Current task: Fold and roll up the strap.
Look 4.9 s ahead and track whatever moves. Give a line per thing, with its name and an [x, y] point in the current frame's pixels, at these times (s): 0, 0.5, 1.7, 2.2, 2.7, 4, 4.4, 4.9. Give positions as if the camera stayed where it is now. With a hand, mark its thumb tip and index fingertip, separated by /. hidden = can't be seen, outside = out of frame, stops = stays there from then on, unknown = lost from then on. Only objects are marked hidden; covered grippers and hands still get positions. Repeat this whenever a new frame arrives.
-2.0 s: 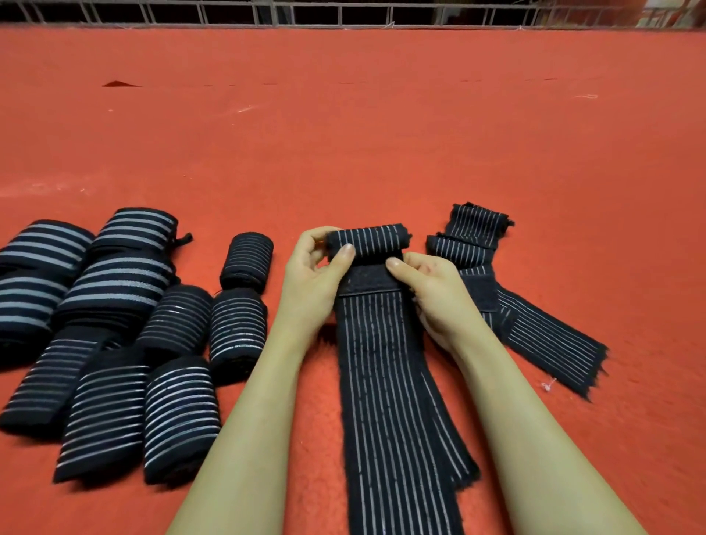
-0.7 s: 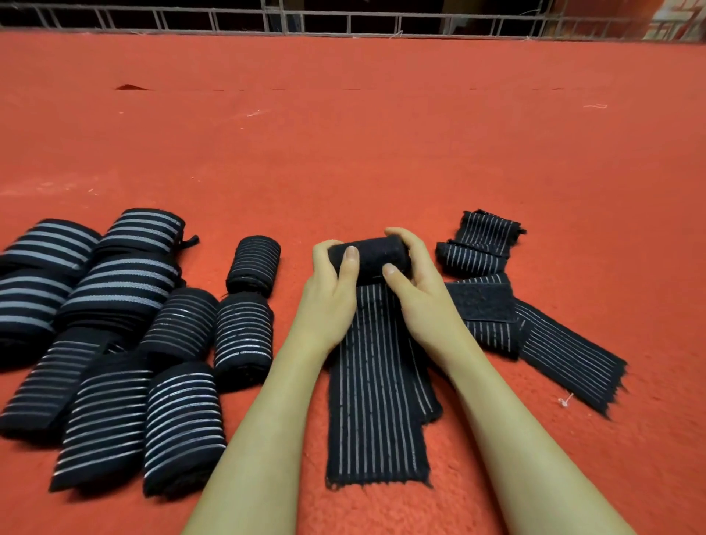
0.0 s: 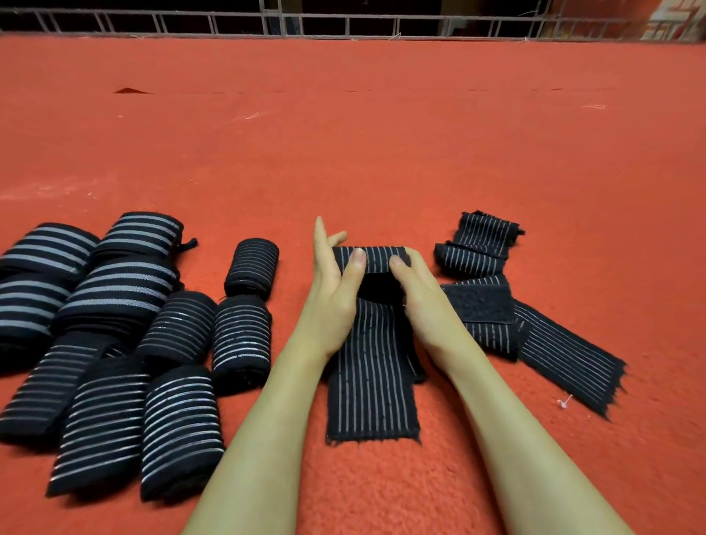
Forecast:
black strap with thin white stripes: [372, 331] [366, 311] [381, 257] [345, 254] [338, 262] hidden [324, 280] [324, 280]
black strap with thin white stripes: [499, 309] [499, 309] [499, 309] [499, 309] [499, 309] [418, 275] [419, 287] [424, 298]
left hand: [365, 251]/[326, 215] [361, 254]/[352, 242] [364, 254]/[337, 227] unknown
right hand: [387, 256]/[374, 248] [393, 279]/[378, 241] [390, 258]/[397, 235] [364, 283]/[359, 251] [369, 282]/[352, 260] [458, 256]/[465, 228] [462, 287]/[476, 256] [460, 281]/[460, 279]

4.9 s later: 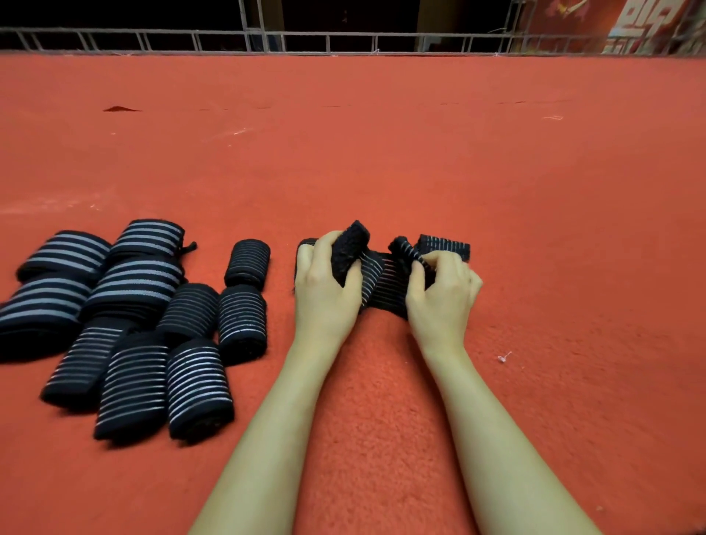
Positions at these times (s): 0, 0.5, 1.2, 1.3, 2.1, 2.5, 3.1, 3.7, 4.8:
black strap with thin white stripes: [386, 276] [338, 404] [390, 392] [396, 389] [409, 382] [386, 426] [328, 469] [364, 474] [345, 384]
left hand: [353, 259]/[343, 230] [301, 339]/[295, 292] [354, 355]/[394, 332] [377, 363]/[399, 351] [357, 371]/[396, 350] [294, 344]/[330, 296] [310, 288]/[307, 244] [300, 304]/[322, 255] [317, 303]/[324, 284]
right hand: [419, 266]/[420, 264] [373, 350]/[376, 347] [413, 353]/[414, 328] [411, 347]/[412, 330] [464, 345]/[447, 332] [438, 336]/[416, 319] [352, 340]/[344, 324] [416, 306]/[391, 289] [384, 317]/[391, 250]

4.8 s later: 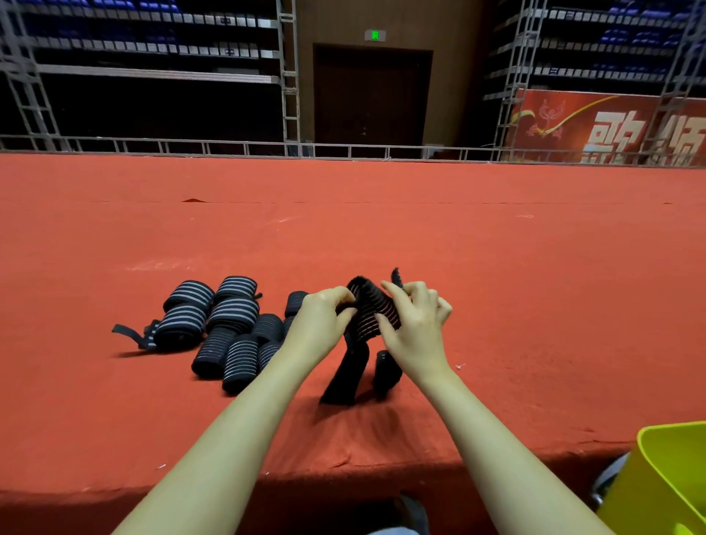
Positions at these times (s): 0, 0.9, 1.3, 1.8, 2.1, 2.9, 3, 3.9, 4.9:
black strap with thin white stripes: [364, 325] [378, 339] [368, 349] [370, 369] [366, 375] [371, 363] [371, 363] [370, 388] [371, 384]
left hand: [351, 306]/[354, 300] [349, 285]/[345, 285] [354, 293]/[354, 277] [329, 291]/[339, 286] [327, 277]/[331, 259] [367, 272]/[369, 258] [366, 272]/[368, 270] [338, 257]/[347, 240] [371, 267]/[376, 251]
right hand: [381, 315]/[384, 285] [368, 316]/[384, 314] [382, 311]/[383, 308] [403, 311]/[394, 310] [421, 291]/[426, 263] [391, 275]/[387, 269] [387, 276]/[388, 269] [408, 262]/[416, 271] [380, 271]/[372, 260]

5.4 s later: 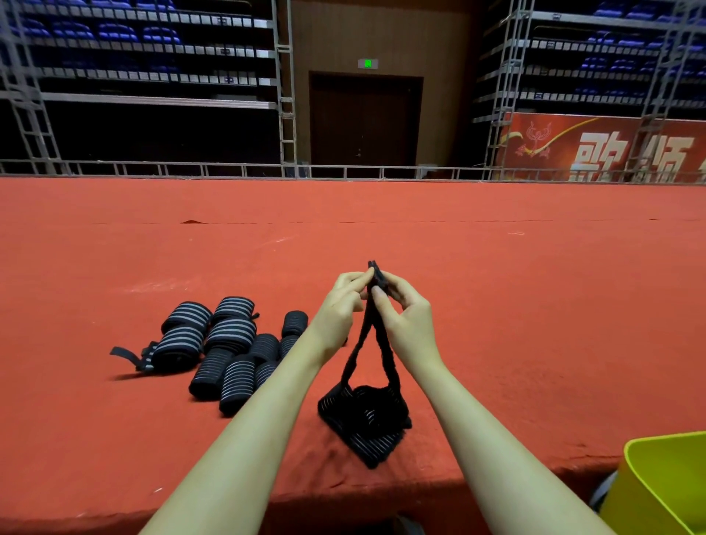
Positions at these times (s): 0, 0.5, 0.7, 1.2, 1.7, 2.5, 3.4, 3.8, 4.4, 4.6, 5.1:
black strap with thin white stripes: [367, 403] [382, 357] [378, 348] [366, 330] [360, 394] [364, 421] [361, 435] [360, 428] stops
right hand: [376, 289]/[371, 272] [401, 252]/[386, 254] [390, 245]/[404, 232] [384, 267]/[375, 259] [370, 292]/[380, 286] [369, 359]/[362, 354] [362, 371]/[359, 368] [364, 364]/[355, 359] [361, 371]/[353, 361] [361, 368]/[354, 357] [362, 375]/[356, 358]

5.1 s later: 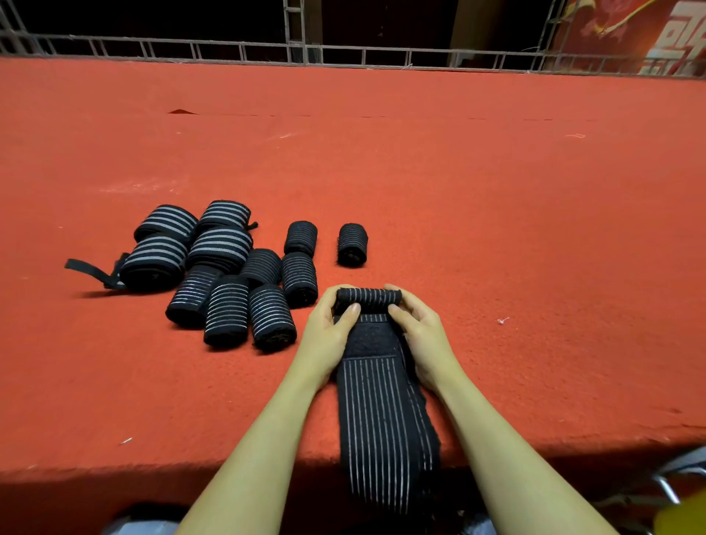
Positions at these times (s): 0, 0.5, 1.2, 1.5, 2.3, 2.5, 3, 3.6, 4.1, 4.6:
black strap with thin white stripes: [377, 370] [377, 370] [373, 371] [373, 369] [371, 364] [367, 362] [363, 357] [363, 358] [377, 347] [374, 316]
left hand: [359, 307]/[363, 292] [357, 299]/[356, 295] [354, 305]/[343, 285] [353, 323]/[358, 301] [353, 302]/[346, 282] [355, 310]/[345, 285] [352, 302]/[343, 278] [350, 303]/[349, 271] [349, 287]/[348, 264] [350, 265]/[357, 232]
right hand: [387, 308]/[380, 285] [384, 307]/[388, 287] [378, 322]/[374, 290] [383, 299]/[377, 289] [374, 316]/[381, 282] [382, 313]/[388, 297] [367, 340]/[396, 334] [366, 359]/[393, 374] [397, 355]/[417, 352] [384, 280]/[376, 286]

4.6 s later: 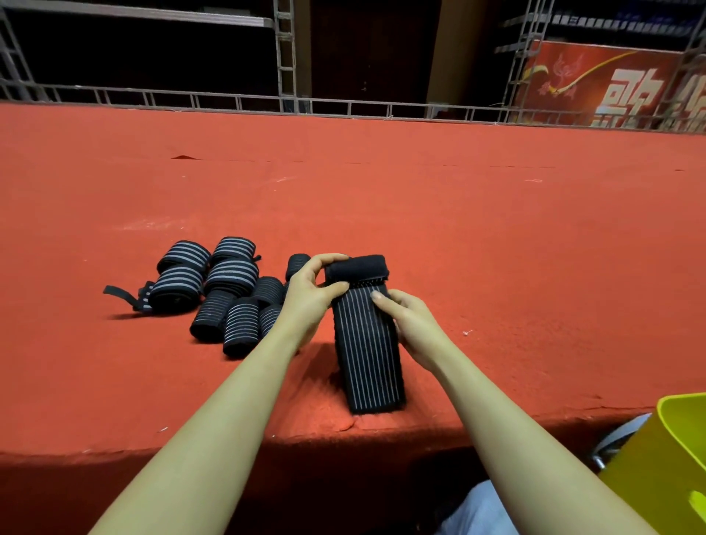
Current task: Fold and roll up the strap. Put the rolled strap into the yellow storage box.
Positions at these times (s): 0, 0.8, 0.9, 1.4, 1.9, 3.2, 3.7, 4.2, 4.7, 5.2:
black strap with thin white stripes: [363, 325] [370, 347] [371, 348] [369, 347] [369, 348] [338, 331] [262, 328] [229, 293] [243, 244] [422, 193]
rolled black strap with white stripes: [270, 320] [270, 320] [270, 320] [270, 320] [270, 320] [270, 320] [273, 327] [276, 333] [294, 296] [462, 221]
left hand: [344, 286]/[349, 261] [355, 311]/[359, 289] unknown
right hand: [370, 297]/[364, 303] [377, 305]/[368, 305] [376, 311]/[367, 305] [378, 321]/[371, 319] [378, 341]/[374, 335] [345, 348]/[347, 327] [291, 316]/[280, 324] [261, 316]/[284, 317] [278, 288]/[283, 284] [448, 222]/[471, 211]

